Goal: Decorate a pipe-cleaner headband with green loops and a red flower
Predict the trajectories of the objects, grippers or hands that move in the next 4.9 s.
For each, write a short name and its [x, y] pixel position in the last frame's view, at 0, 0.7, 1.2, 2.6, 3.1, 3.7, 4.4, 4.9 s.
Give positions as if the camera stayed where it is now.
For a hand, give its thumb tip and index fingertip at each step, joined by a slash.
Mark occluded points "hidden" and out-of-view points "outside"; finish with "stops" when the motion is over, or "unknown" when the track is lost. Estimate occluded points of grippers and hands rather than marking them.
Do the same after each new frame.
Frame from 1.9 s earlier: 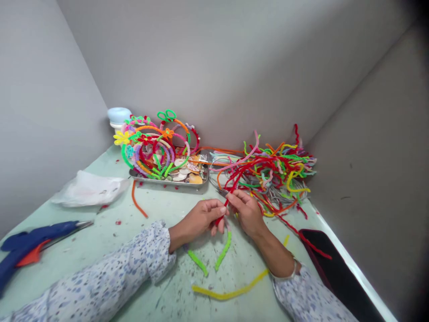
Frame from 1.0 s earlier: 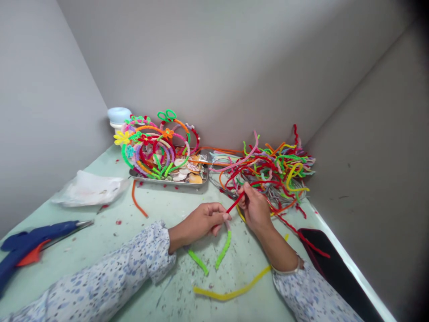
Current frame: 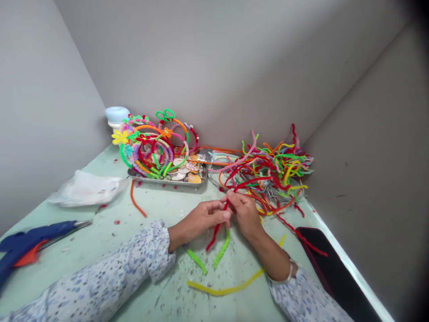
red pipe cleaner: [227, 206] [229, 210] [225, 231] [204, 213] [205, 219] [201, 217] [234, 249] [221, 257]
left hand: [231, 213]/[230, 219] [227, 218]/[231, 222] [228, 208]/[223, 220] [215, 208]/[209, 217] [218, 212]/[214, 219] [216, 206]/[210, 214] [221, 203]/[225, 201] [224, 205]/[223, 211]
right hand: [231, 191]/[223, 200] [246, 182]/[238, 191] [229, 190]/[221, 195] [255, 181]/[253, 181] [256, 180]/[253, 183] [247, 183]/[240, 184] [241, 187]/[238, 187] [224, 198]/[226, 205]

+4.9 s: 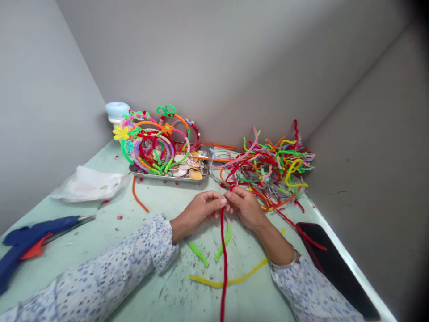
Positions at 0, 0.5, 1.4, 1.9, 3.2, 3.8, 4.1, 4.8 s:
red pipe cleaner: [225, 250] [222, 252] [233, 252] [221, 252] [224, 247] [226, 238] [230, 207] [268, 183]
left hand: [228, 201]/[226, 206] [224, 201]/[222, 206] [216, 190]/[214, 179] [228, 203]/[226, 207] [204, 176]/[203, 182] [231, 201]/[231, 210] [236, 218]/[235, 219] [227, 196]/[230, 206]
right hand: [227, 194]/[229, 201] [228, 192]/[227, 197] [236, 188]/[235, 192] [229, 191]/[232, 198] [234, 189]/[235, 194] [243, 182]/[244, 186] [259, 177]/[258, 183] [257, 180]/[253, 181]

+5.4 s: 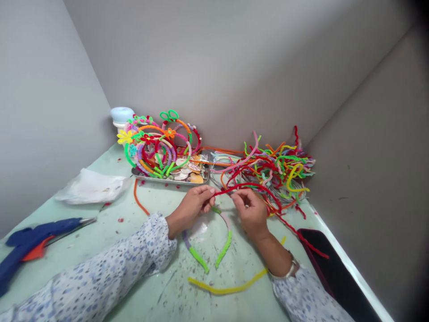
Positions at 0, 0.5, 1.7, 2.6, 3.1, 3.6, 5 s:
red pipe cleaner: [247, 185] [245, 186] [226, 189] [222, 189] [222, 189] [222, 189] [216, 228]
right hand: [234, 194]/[234, 195] [229, 198]/[227, 192] [233, 195]/[231, 191] [228, 199]/[224, 196] [227, 199]/[223, 195] [225, 200]/[222, 197] [229, 200]/[223, 191]

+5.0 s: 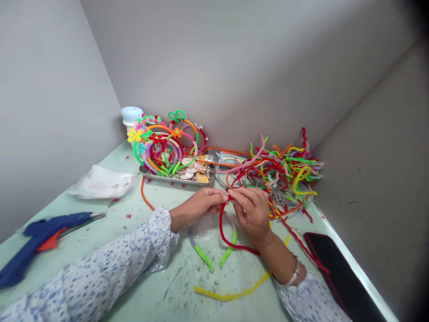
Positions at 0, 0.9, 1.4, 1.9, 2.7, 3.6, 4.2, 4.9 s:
red pipe cleaner: [222, 229] [218, 245] [221, 253] [220, 246] [230, 255] [237, 242] [238, 234] [225, 235]
left hand: [229, 198]/[223, 206] [229, 200]/[227, 204] [226, 208]/[226, 210] [226, 200]/[226, 203] [230, 209]/[229, 212] [228, 195]/[226, 198] stops
right hand: [235, 201]/[229, 192] [233, 202]/[231, 198] [234, 204]/[237, 211] [234, 197]/[231, 200] [237, 203]/[241, 211] [230, 213]/[230, 218] [235, 198]/[236, 202] [233, 202]/[234, 205]

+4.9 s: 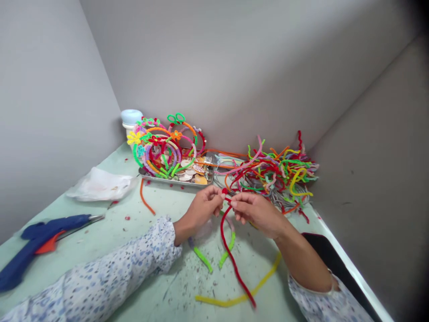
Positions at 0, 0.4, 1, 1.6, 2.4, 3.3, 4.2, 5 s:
red pipe cleaner: [223, 235] [224, 234] [222, 235] [222, 235] [211, 230] [202, 234] [202, 233] [195, 252]
left hand: [227, 195]/[223, 199] [230, 199]/[226, 201] [229, 199]/[228, 201] [227, 199]/[230, 204] [229, 200]/[228, 206] [230, 201]/[229, 207] [227, 197]/[225, 204] [231, 210]/[231, 214]
right hand: [231, 203]/[232, 206] [232, 199]/[233, 202] [233, 197]/[234, 200] [233, 197]/[235, 199] [239, 201]/[231, 197] [237, 204]/[234, 205] [236, 200]/[233, 191] [236, 205]/[241, 213]

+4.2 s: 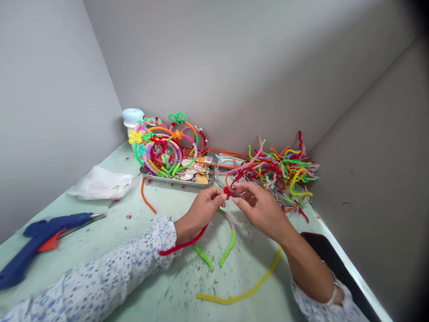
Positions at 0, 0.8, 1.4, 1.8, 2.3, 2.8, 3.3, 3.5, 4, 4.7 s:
red pipe cleaner: [202, 232] [195, 250] [206, 238] [208, 242] [208, 240] [214, 232] [218, 234] [225, 234] [217, 227] [213, 201]
left hand: [227, 196]/[225, 203] [231, 209]/[231, 213] [229, 200]/[228, 206] [232, 204]/[231, 209] [232, 203]/[231, 210] [233, 205]/[233, 213] [237, 204]/[237, 211] [235, 202]/[234, 210] [229, 194]/[226, 200] [228, 194]/[225, 197]
right hand: [236, 200]/[233, 190] [237, 204]/[241, 213] [234, 203]/[230, 197] [237, 201]/[238, 208] [239, 196]/[238, 206] [236, 197]/[233, 202] [235, 199]/[231, 200] [235, 197]/[231, 196] [238, 196]/[233, 193] [234, 204]/[226, 201]

